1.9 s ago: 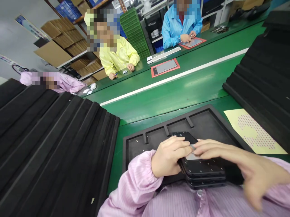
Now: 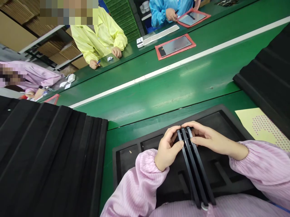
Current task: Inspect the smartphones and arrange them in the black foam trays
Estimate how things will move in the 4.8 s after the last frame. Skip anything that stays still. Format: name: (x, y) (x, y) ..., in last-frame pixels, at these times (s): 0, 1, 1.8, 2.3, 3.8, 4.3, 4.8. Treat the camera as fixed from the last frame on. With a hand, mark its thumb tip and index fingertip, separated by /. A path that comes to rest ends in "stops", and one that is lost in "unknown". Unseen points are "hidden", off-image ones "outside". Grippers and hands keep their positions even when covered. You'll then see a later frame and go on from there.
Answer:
black smartphone with screen film: (202, 166) (202, 165) (203, 165) (200, 169) (183, 185) (177, 171) (243, 142)
smartphone with pale camera rings: (196, 167) (197, 166) (197, 165) hidden hidden (151, 146) (187, 180)
smartphone with blue camera rings: (190, 168) (190, 168) (191, 166) hidden hidden hidden (172, 204)
left hand: (183, 141)/(181, 127) (189, 147)/(183, 127) (193, 157)/(182, 125) (198, 187)/(181, 157) (172, 167)/(177, 157) (162, 164)/(168, 151) (175, 168)/(176, 159)
right hand: (189, 138)/(181, 128) (186, 142)/(182, 129) (190, 151)/(181, 125) (196, 150)/(194, 120) (181, 176)/(189, 166) (178, 158)/(187, 150) (249, 130)/(242, 124)

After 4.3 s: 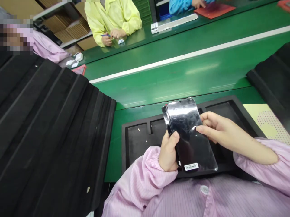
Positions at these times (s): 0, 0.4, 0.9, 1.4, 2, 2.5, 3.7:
black smartphone with screen film: (191, 136) (249, 124) (226, 121) stops
smartphone with pale camera rings: (167, 118) (198, 147) (209, 158) (199, 138) (191, 140) (189, 135) (212, 141)
smartphone with blue camera rings: hidden (182, 163) (184, 171) (182, 167) (176, 155) (179, 160) (177, 135)
left hand: (178, 130)/(180, 125) (189, 136)/(187, 132) (205, 151)/(201, 142) (197, 147)/(196, 142) (182, 129)/(184, 126) (186, 131)/(188, 130) (181, 132)/(177, 126)
right hand: (193, 127)/(198, 125) (259, 113)/(251, 110) (201, 115)/(194, 116) unknown

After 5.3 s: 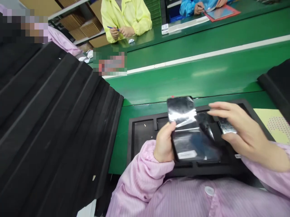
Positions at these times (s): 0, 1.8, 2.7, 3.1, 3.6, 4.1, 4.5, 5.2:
smartphone with pale camera rings: (206, 136) (206, 136) (208, 138) (202, 137) (198, 138) (202, 137) (204, 139) (206, 138)
smartphone with blue camera rings: (185, 129) (175, 130) (170, 127) (171, 138) (175, 138) stops
left hand: (176, 121)/(180, 120) (188, 154)/(194, 143) (172, 140)/(171, 122) (163, 136)/(158, 125) (152, 138)/(150, 127) (155, 144)/(157, 133) (154, 126)/(157, 122) (165, 132)/(163, 132)
right hand: (217, 129)/(209, 120) (240, 137)/(230, 133) (212, 136)/(208, 127) (214, 143)/(208, 137) (216, 166)/(212, 153) (203, 141)/(204, 134) (195, 130)/(206, 125) (222, 122)/(217, 124)

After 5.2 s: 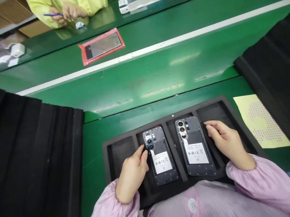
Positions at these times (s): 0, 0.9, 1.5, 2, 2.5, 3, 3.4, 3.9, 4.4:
smartphone with pale camera rings: (195, 147) (195, 148) (239, 201) (234, 201) (198, 155) (196, 156) (197, 159) (195, 159) (196, 164)
smartphone with blue camera rings: (160, 156) (158, 168) (248, 208) (250, 214) (199, 162) (196, 161) (196, 164) (194, 164) (196, 168)
left hand: (146, 151)/(145, 146) (149, 153)/(145, 142) (203, 189)/(212, 162) outside/(229, 193) (183, 122)/(181, 114) (181, 120)/(183, 119) (183, 123)/(184, 121) (192, 144)/(189, 122) (179, 128)/(184, 122)
right hand: (209, 125)/(204, 126) (180, 125)/(184, 120) (241, 210)/(280, 211) (232, 210)/(229, 179) (195, 158)/(189, 139) (199, 151)/(187, 141) (200, 155)/(188, 144) (200, 156)/(188, 144) (196, 151)/(195, 153)

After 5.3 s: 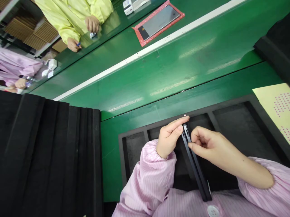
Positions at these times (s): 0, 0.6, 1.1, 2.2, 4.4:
smartphone with pale camera rings: (199, 162) (199, 162) (191, 145) (198, 164) (199, 165)
smartphone with blue camera rings: (194, 163) (194, 163) (186, 146) (193, 165) (194, 166)
left hand: (183, 125)/(189, 118) (182, 126)/(187, 118) (181, 126)/(186, 117) (186, 127)/(190, 120) (188, 129)/(184, 126)
right hand: (192, 143)/(199, 146) (194, 128)/(195, 130) (191, 141)/(191, 140) (190, 138)/(198, 139) unknown

